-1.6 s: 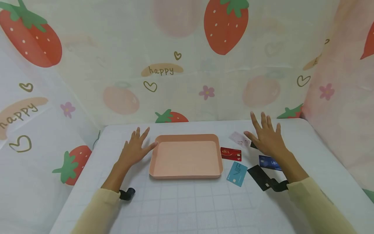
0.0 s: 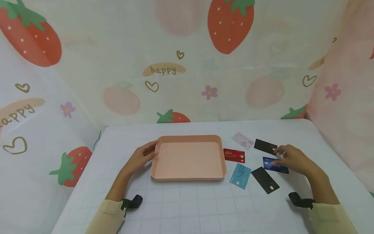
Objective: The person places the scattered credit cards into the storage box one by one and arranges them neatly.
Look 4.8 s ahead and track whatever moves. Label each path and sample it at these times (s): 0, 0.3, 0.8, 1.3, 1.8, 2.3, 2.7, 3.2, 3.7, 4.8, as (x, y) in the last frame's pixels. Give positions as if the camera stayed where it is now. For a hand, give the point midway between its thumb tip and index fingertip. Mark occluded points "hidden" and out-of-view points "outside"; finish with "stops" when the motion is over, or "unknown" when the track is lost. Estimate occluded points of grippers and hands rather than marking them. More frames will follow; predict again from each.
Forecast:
dark blue VIP card: (275, 165) (275, 165) (275, 165) (275, 167) (276, 166) (276, 166) (276, 166) (278, 166) (277, 162) (271, 153)
right hand: (264, 157) (267, 160) (267, 163) (268, 164) (269, 164) (269, 163) (270, 162) (270, 160) (271, 157) (263, 147)

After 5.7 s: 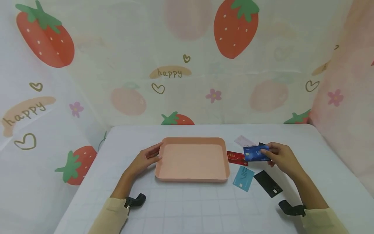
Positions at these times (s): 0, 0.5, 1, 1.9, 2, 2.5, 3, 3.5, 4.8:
dark blue VIP card: (257, 153) (249, 150) (238, 149) (215, 145) (213, 145) (200, 145) (189, 147) (182, 149) (176, 148)
right hand: (254, 148) (249, 145) (240, 144) (218, 140) (215, 140) (202, 139) (191, 142) (185, 144) (178, 144)

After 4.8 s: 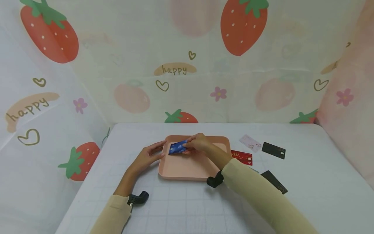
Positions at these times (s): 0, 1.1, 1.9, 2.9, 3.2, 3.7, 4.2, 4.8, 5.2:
right hand: (182, 142) (182, 144) (185, 144) (191, 147) (198, 150) (219, 155) (237, 156) (254, 161) (259, 168)

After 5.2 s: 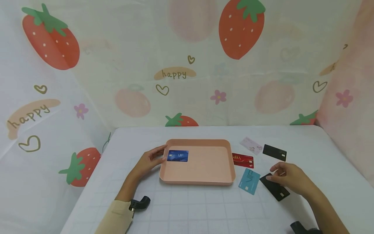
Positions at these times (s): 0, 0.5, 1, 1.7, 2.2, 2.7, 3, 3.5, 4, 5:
black credit card: (275, 187) (273, 187) (273, 189) (273, 188) (273, 188) (275, 186) (277, 184) (276, 179) (271, 173) (261, 164)
right hand: (261, 171) (266, 182) (267, 185) (266, 186) (267, 186) (269, 184) (270, 182) (269, 173) (265, 168) (254, 159)

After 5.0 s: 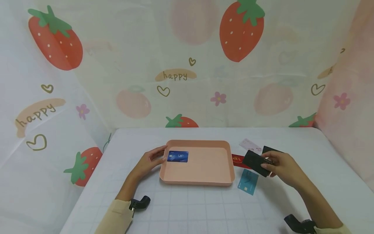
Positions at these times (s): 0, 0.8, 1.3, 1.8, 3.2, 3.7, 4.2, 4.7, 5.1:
black credit card: (258, 163) (245, 159) (237, 156) (227, 153) (211, 153) (207, 156) (205, 156) (202, 156) (201, 156)
right hand: (253, 159) (241, 154) (233, 151) (224, 148) (209, 147) (204, 149) (203, 150) stops

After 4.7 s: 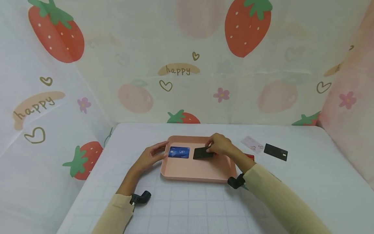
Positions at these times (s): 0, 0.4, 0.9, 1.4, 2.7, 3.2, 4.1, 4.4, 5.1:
right hand: (203, 147) (202, 146) (201, 146) (200, 147) (200, 145) (201, 145) (208, 142) (213, 144) (222, 146)

